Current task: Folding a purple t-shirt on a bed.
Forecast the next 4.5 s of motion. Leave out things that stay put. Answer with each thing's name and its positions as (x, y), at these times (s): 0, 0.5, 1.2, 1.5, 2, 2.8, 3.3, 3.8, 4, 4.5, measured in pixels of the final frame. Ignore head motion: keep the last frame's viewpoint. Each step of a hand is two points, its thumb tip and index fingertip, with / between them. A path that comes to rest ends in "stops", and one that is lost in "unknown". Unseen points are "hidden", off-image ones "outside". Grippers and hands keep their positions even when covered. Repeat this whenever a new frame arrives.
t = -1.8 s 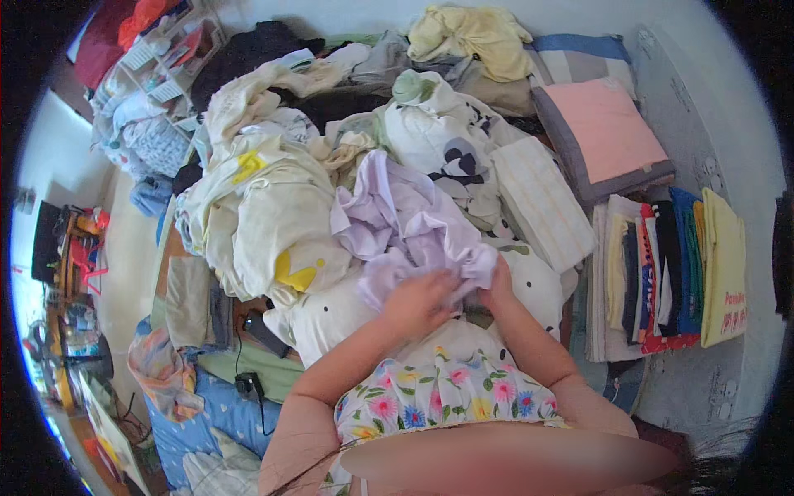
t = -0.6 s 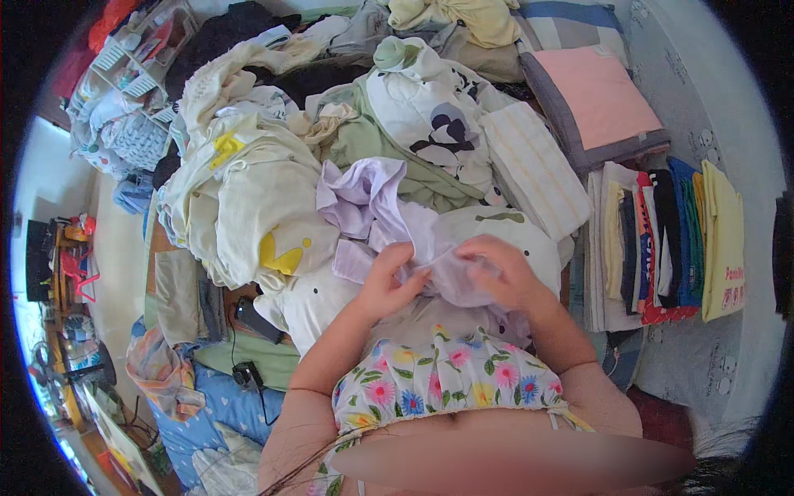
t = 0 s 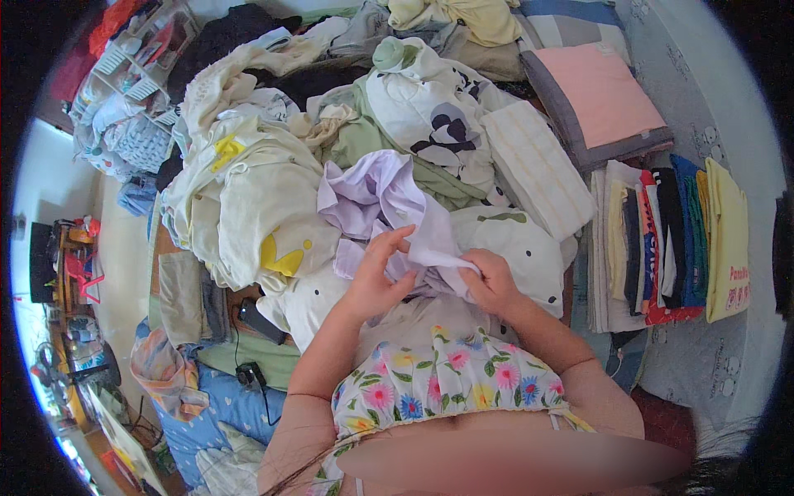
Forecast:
light purple printed t-shirt: (395, 221) (401, 215) (391, 219) (417, 243) (406, 246) (449, 244) (454, 243) stops
left hand: (408, 275)/(408, 228) (428, 258)/(423, 234) (439, 269)/(449, 245) (412, 257)/(419, 227) (353, 197)/(350, 185) (377, 249)/(380, 224) (374, 236)/(376, 227) (382, 249)/(380, 241) (393, 243)/(386, 233) (375, 216)/(373, 213)
right hand: (459, 276)/(457, 263) (471, 261)/(483, 229) (458, 271)/(461, 260) (457, 302)/(461, 297) (450, 321)/(450, 309) (541, 255)/(543, 253) (552, 231)/(551, 233) (553, 229)/(550, 231) (557, 229)/(550, 231) (550, 234)/(546, 231)

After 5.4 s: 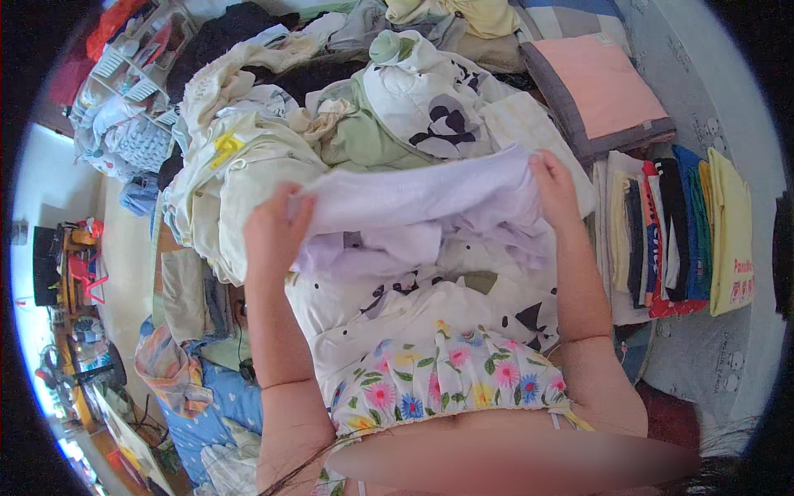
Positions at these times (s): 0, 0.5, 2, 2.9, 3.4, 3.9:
light purple printed t-shirt: (422, 208) (419, 217) (419, 238) (406, 126) (423, 235) (411, 212)
left hand: (306, 197)/(296, 194) (308, 222)/(306, 219) (361, 241)/(350, 232) (325, 231)/(321, 224) (336, 319)/(318, 308) (327, 221)/(343, 221)
right hand: (535, 161)/(527, 159) (516, 191)/(510, 189) (469, 234)/(473, 218) (529, 184)/(535, 174) (561, 240)/(573, 232) (508, 197)/(498, 203)

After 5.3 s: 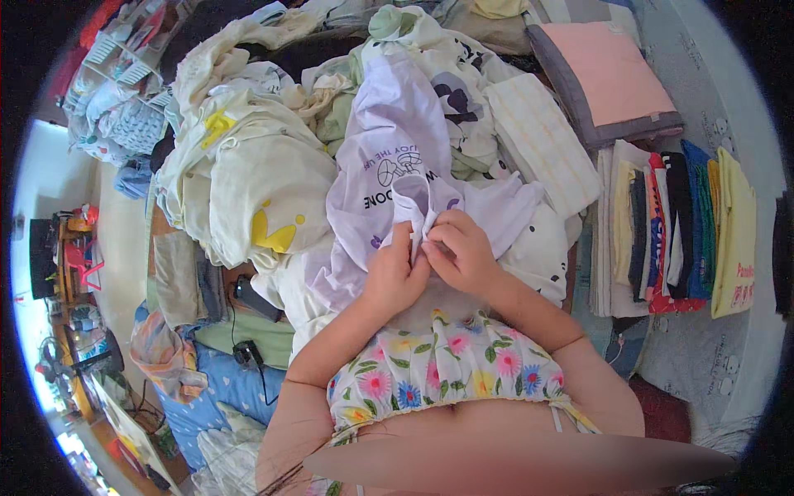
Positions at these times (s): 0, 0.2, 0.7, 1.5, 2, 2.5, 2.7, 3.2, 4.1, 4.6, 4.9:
light purple printed t-shirt: (403, 186) (403, 186) (405, 187) (403, 188) (400, 189) (400, 190) (400, 188) (410, 203) (415, 111) (431, 224) (438, 227)
left hand: (425, 253)/(413, 228) (422, 256)/(413, 228) (428, 251)/(424, 248) (430, 264)/(427, 264) (439, 277)/(439, 263) (441, 275)/(431, 272) (429, 261)/(415, 270) (316, 215)/(318, 201) (82, 224)/(65, 199) (322, 332)/(321, 329) (302, 320)/(297, 334)
right hand: (428, 245)/(434, 238) (432, 255)/(433, 239) (440, 267)/(424, 244) (445, 255)/(441, 233) (443, 258)/(439, 251) (442, 260)/(436, 250) (454, 260)/(453, 232) (562, 190)/(565, 180) (679, 158)/(683, 145) (565, 282)/(564, 279) (566, 285)/(567, 284)

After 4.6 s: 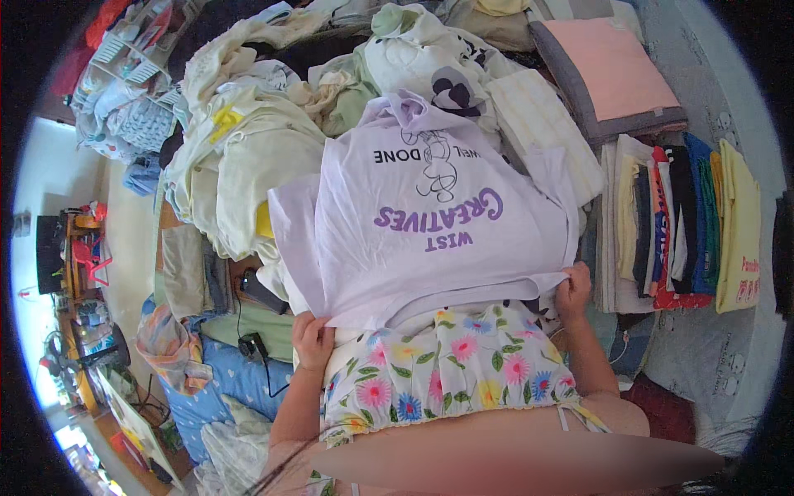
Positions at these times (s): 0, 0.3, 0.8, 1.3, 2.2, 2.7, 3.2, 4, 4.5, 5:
light purple printed t-shirt: (434, 217) (441, 219) (432, 221) (418, 223) (435, 237) (445, 247) (446, 247) (433, 249) stops
left hand: (325, 323)/(324, 320) (305, 310)/(300, 324) (302, 183)/(288, 182) (256, 203)/(248, 203) (423, 174)/(414, 188) (392, 275)/(395, 277) (416, 254)/(427, 241) (317, 225)/(316, 196) (317, 260)/(311, 251) (349, 292)/(341, 261)
right hand: (568, 276)/(567, 273) (569, 279)/(570, 278) (488, 192)/(482, 152) (449, 163)/(448, 132) (560, 180)/(549, 171) (550, 272)/(546, 250) (542, 268)/(517, 242) (546, 247)/(552, 234) (571, 222)/(570, 211) (540, 258)/(527, 225)

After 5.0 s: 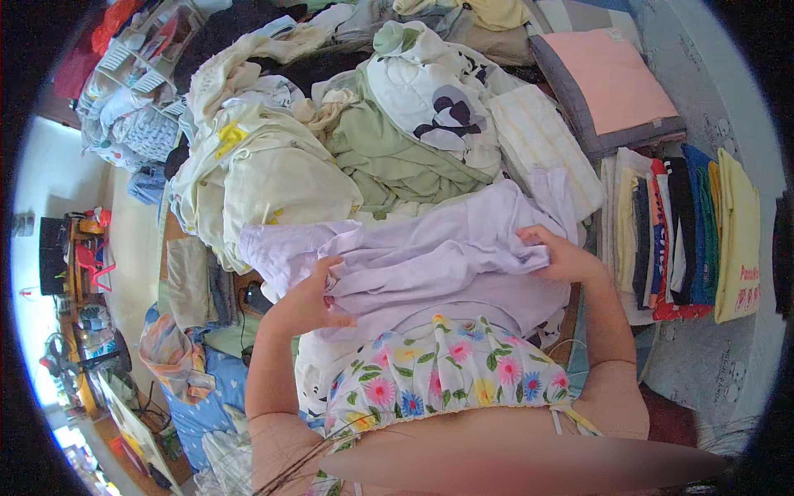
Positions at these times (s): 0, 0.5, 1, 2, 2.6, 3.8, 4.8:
light purple printed t-shirt: (428, 263) (421, 257) (440, 264) (421, 158) (418, 191) (431, 204) (427, 203)
left hand: (347, 305)/(339, 275) (345, 226)/(337, 217) (361, 294)/(355, 275) (313, 252)/(314, 240) (349, 313)/(335, 311) (318, 344)/(318, 333) (289, 321)/(282, 321)
right hand: (533, 269)/(520, 237) (487, 208)/(483, 190) (503, 219)/(505, 205) (527, 231)/(525, 214) (555, 250)/(552, 232) (589, 289)/(586, 277) (591, 261)/(592, 254)

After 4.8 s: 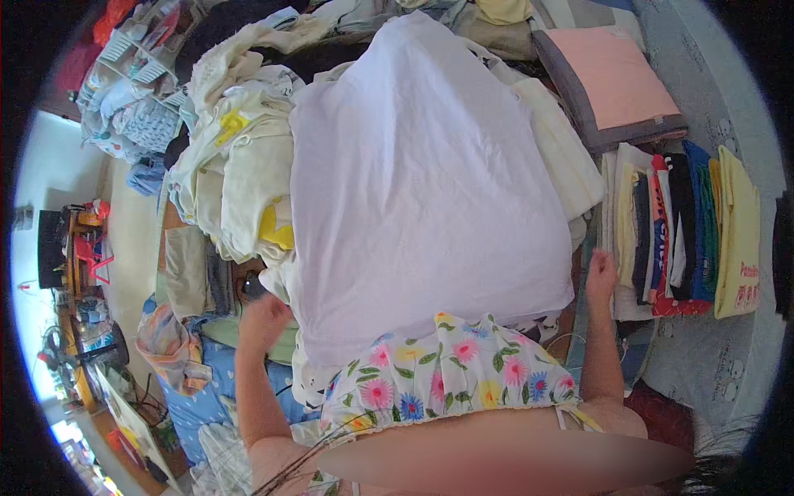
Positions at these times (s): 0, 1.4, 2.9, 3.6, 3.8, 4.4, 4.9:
light purple printed t-shirt: (428, 192) (416, 171) (435, 175) (434, 177) (436, 179) (430, 177) (417, 179)
left hand: (288, 307)/(280, 308) (252, 117)/(246, 112) (343, 129)/(331, 131) (334, 160)/(327, 154) (340, 154)/(333, 141) (278, 108)/(276, 120) (237, 141)/(223, 152)
right hand: (591, 255)/(591, 248) (402, 291)/(385, 263) stops

